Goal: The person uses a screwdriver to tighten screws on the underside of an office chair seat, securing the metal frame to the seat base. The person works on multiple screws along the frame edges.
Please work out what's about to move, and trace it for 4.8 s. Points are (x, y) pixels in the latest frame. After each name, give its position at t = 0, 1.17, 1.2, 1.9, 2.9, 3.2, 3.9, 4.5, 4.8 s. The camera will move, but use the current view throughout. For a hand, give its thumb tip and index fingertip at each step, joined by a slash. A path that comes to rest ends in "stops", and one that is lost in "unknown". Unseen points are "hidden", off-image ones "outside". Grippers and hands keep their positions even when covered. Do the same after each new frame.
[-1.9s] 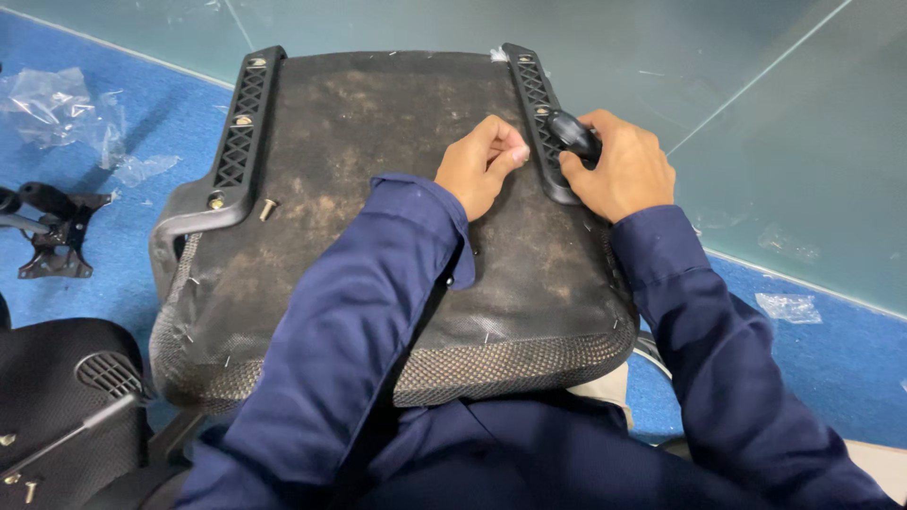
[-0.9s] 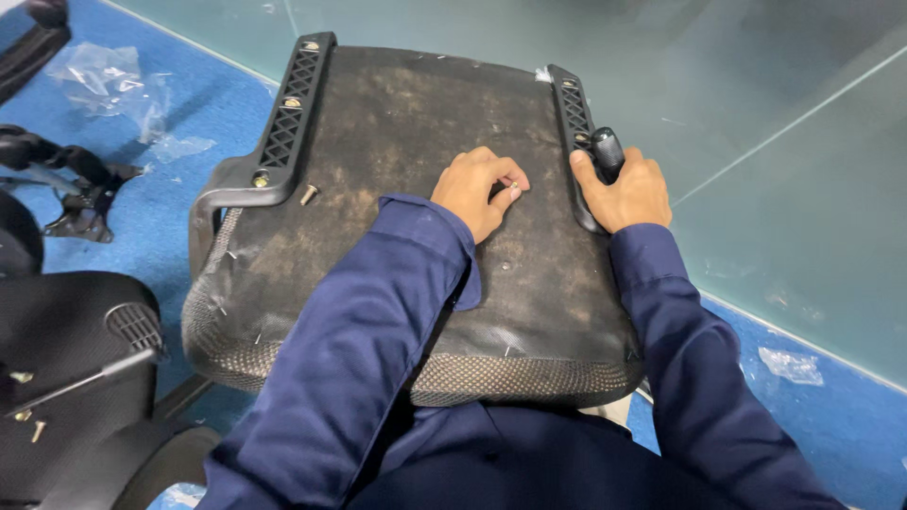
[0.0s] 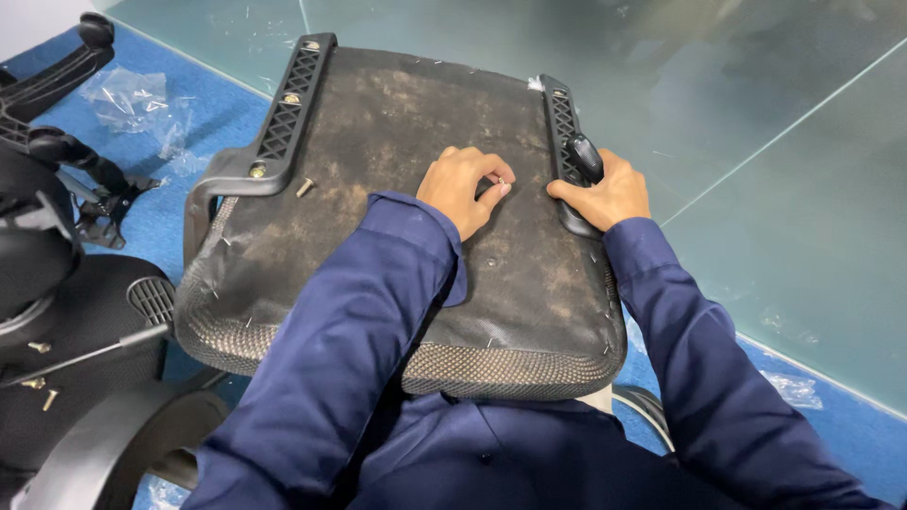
black-handled screwdriver: (584, 162) (590, 161) (590, 161) (587, 164) (598, 154) (641, 123) (621, 62) (610, 58) (613, 54)
left hand: (504, 189)/(505, 180) (498, 191)/(502, 182) (498, 193)/(504, 184) (499, 186)/(483, 191) (487, 195)/(484, 185) (488, 195)/(483, 181) (488, 174)/(478, 161) (508, 169)/(500, 151) (520, 168)/(514, 145)
right hand: (553, 187)/(583, 176) (550, 178)/(591, 168) (550, 179)/(590, 169) (549, 182)/(592, 171) (584, 143)/(598, 171) (632, 115)/(637, 121) (640, 19)/(661, 17) (623, 10)/(639, 7) (621, 17)/outside

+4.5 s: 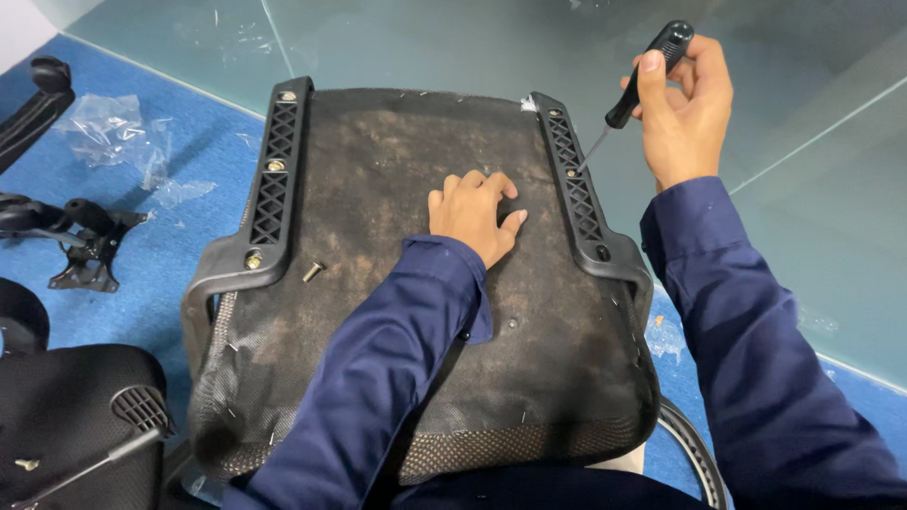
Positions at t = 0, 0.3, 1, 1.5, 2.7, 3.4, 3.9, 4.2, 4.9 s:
black-handled screwdriver: (631, 99) (637, 101) (645, 99) (649, 99) (649, 117) (656, 114) (655, 119) stops
left hand: (520, 216)/(510, 196) (532, 213)/(524, 187) (561, 202)/(532, 171) (550, 199)/(529, 171) (581, 245)/(574, 185) stops
right hand: (647, 50)/(662, 43) (646, 62)/(673, 17) (665, 59)/(695, 21) (671, 58)/(711, 16) (671, 76)/(706, 40) (685, 76)/(721, 32) (684, 81)/(717, 45) (683, 81)/(715, 43) (705, 57)/(698, 54)

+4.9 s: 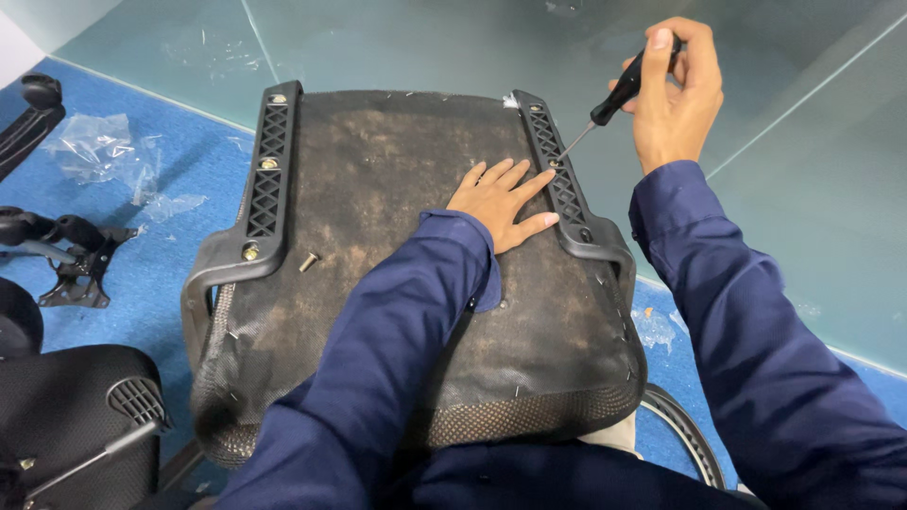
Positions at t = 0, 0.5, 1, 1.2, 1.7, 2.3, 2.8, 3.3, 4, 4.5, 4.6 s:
black-handled screwdriver: (616, 99) (604, 93) (584, 84) (564, 76) (592, 85) (610, 94) (598, 83) (600, 85) (608, 90) stops
right hand: (659, 36)/(654, 35) (648, 17)/(635, 32) outside/(605, 23) outside/(578, 1) outside/(619, 24) (679, 8)/(655, 35) (651, 1)/(628, 13) (659, 0)/(637, 9) (689, 14)/(647, 29) (675, 23)/(644, 38) (674, 13)/(642, 27)

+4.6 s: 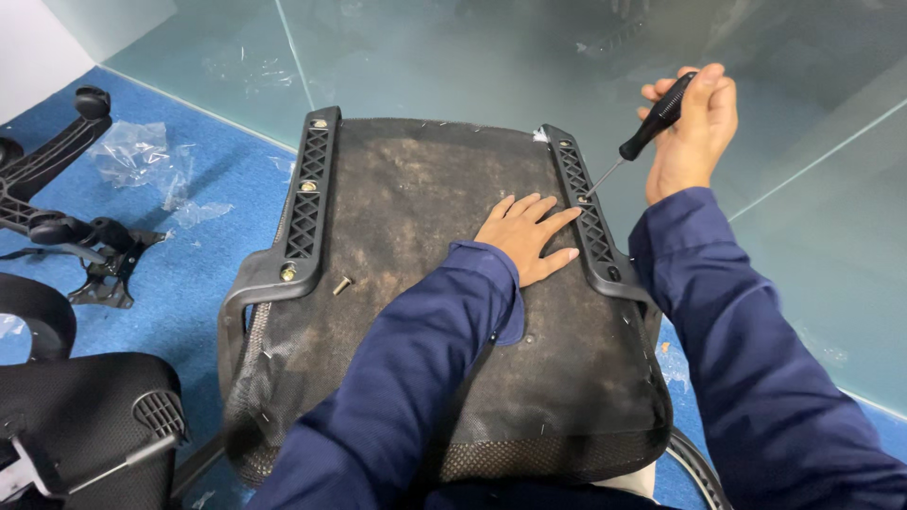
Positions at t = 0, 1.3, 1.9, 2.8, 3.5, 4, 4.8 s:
black-handled screwdriver: (642, 137) (634, 133) (617, 125) (632, 136) (640, 134) (642, 130) (632, 130)
right hand: (719, 69)/(684, 77) (716, 63)/(655, 74) (669, 66)/(643, 66) (720, 85)/(672, 76) (698, 72)/(664, 74) (725, 71)/(666, 71) (682, 67)/(672, 64)

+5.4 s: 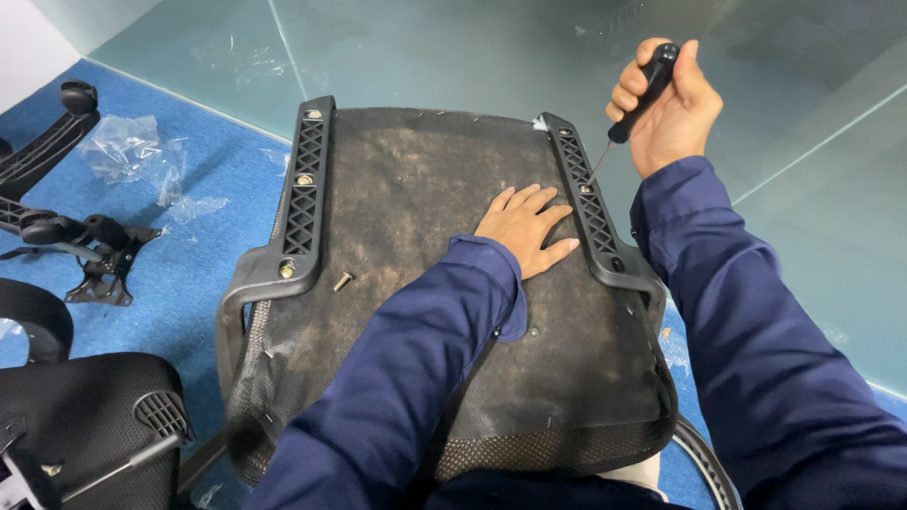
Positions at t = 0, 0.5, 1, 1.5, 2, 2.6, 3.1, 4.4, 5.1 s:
black-handled screwdriver: (629, 120) (655, 127) (636, 121) (649, 123) (658, 123) (640, 117) (636, 120) (633, 116) (645, 109)
right hand: (701, 38)/(648, 68) (749, 67)/(703, 67) (676, 57)/(663, 64) (735, 61)/(691, 64) (762, 67)/(695, 64) (729, 42)/(660, 71) (714, 49)/(663, 62) (699, 54)/(667, 53) (721, 40)/(679, 36)

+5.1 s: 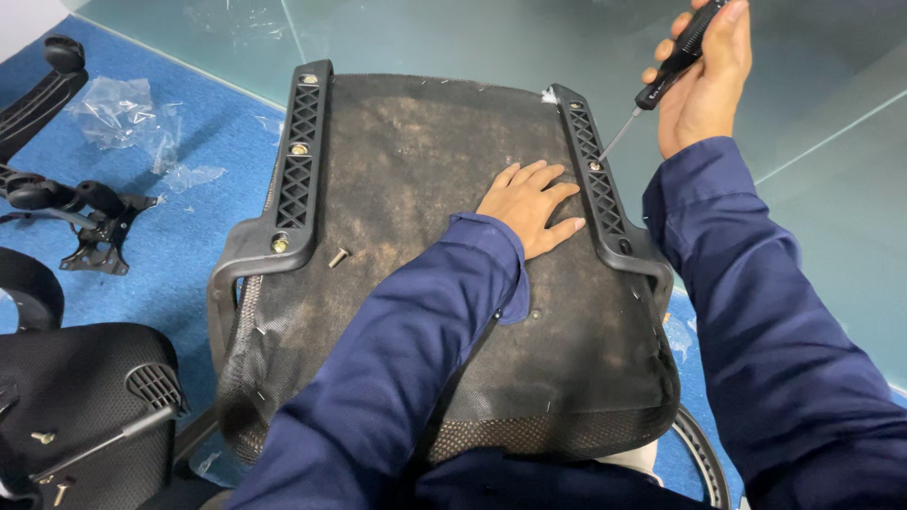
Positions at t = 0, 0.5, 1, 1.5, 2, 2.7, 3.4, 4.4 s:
black-handled screwdriver: (659, 85) (659, 102) (660, 96) (651, 93) (638, 107) (653, 102) (653, 89) (667, 102)
right hand: (745, 10)/(700, 6) (763, 12)/(700, 71) (757, 15)/(704, 37) (735, 6)/(687, 16) (705, 12)/(663, 79) (768, 27)/(693, 38) (736, 3)/(693, 15) (779, 12)/(719, 34)

